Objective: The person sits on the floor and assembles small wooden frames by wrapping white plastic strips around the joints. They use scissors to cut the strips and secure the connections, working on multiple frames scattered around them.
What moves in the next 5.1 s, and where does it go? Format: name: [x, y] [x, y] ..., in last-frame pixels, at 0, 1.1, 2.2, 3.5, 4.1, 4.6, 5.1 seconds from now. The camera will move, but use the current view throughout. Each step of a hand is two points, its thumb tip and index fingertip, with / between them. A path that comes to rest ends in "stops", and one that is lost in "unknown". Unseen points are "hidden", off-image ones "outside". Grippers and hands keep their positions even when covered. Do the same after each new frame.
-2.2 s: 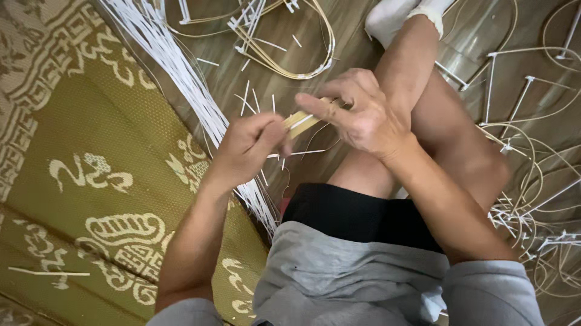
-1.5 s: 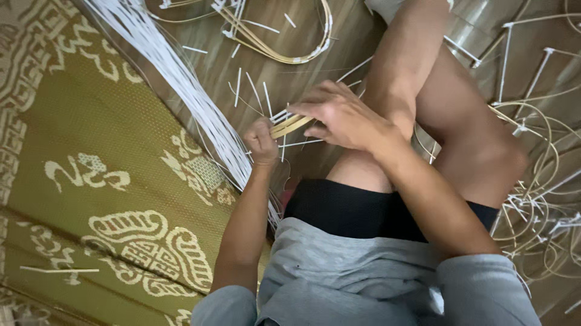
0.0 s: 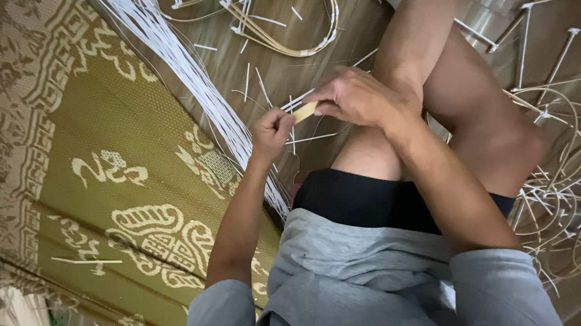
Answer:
bamboo loop frame with white crossbar: [302, 110] [296, 94] [245, 83] [291, 96] [284, 95] [287, 105] [290, 101]
bamboo loop frame with white crossbar: [306, 113] [300, 97] [289, 108] [294, 106] [288, 98] [291, 107] [292, 104]
left hand: [292, 117]/[289, 123] [284, 99]/[277, 113] [230, 91]/[216, 96] [282, 100]/[284, 98] [262, 95]/[267, 113] [271, 101]/[274, 113] [282, 103]/[277, 115]
right hand: [318, 114]/[304, 103] [312, 97]/[301, 83] [307, 104]/[298, 97] [309, 108]/[300, 101] [296, 98]/[290, 73] [302, 104]/[296, 95] [300, 109]/[291, 89]

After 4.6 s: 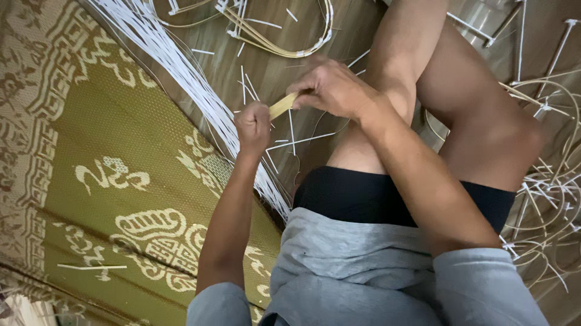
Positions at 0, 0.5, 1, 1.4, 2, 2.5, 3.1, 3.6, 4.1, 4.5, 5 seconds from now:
bamboo loop frame with white crossbar: [281, 106] [283, 102] [280, 93] [277, 94] [282, 82] [309, 85] [302, 80] [296, 74] [289, 99] [295, 112] [282, 100]
bamboo loop frame with white crossbar: [285, 108] [286, 104] [283, 96] [280, 95] [288, 95] [311, 89] [304, 83] [298, 78] [293, 103] [297, 113] [293, 110]
left hand: [266, 102]/[269, 113] [276, 103]/[272, 116] [269, 94]/[265, 107] [269, 108]/[268, 97] [277, 114]/[274, 98] [289, 126]/[282, 127] [285, 121]/[279, 127] [287, 119]/[278, 117] [276, 118]/[277, 112] [284, 125]/[293, 131] [280, 119]/[290, 121]
right hand: [295, 105]/[289, 96] [293, 109]/[283, 90] [289, 99]/[284, 79] [287, 100]/[282, 82] [299, 95]/[294, 78] [290, 128]/[303, 136] [284, 124]/[297, 130] [284, 121]/[293, 122] [297, 106]/[301, 77] [311, 96]/[298, 81] [318, 90]/[289, 69]

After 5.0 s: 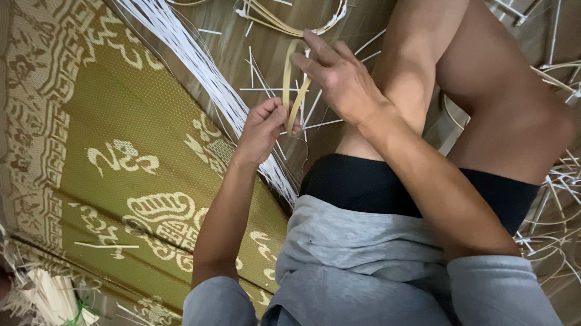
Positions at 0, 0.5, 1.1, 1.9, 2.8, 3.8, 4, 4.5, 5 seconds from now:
bamboo loop frame with white crossbar: [288, 87] [299, 91] [285, 99] [290, 105] [295, 87] [287, 70] [285, 77] [275, 83] [169, 156]
bamboo loop frame with white crossbar: [300, 98] [306, 95] [287, 101] [292, 108] [298, 89] [288, 89] [287, 87] [281, 101] [276, 93]
left hand: [286, 107]/[296, 110] [294, 108]/[304, 113] [263, 95]/[269, 112] [268, 101]/[270, 113] [286, 93]/[283, 101] [277, 91]/[279, 101] [279, 96]/[279, 108] [258, 96]/[261, 92] [108, 173]/[113, 169]
right hand: [326, 77]/[296, 53] [313, 70]/[294, 48] [316, 95]/[285, 79] [307, 113]/[291, 92] [307, 93]/[294, 76] [303, 90]/[291, 84] [303, 92]/[293, 86] [302, 92]/[291, 85] [298, 82]/[290, 72]

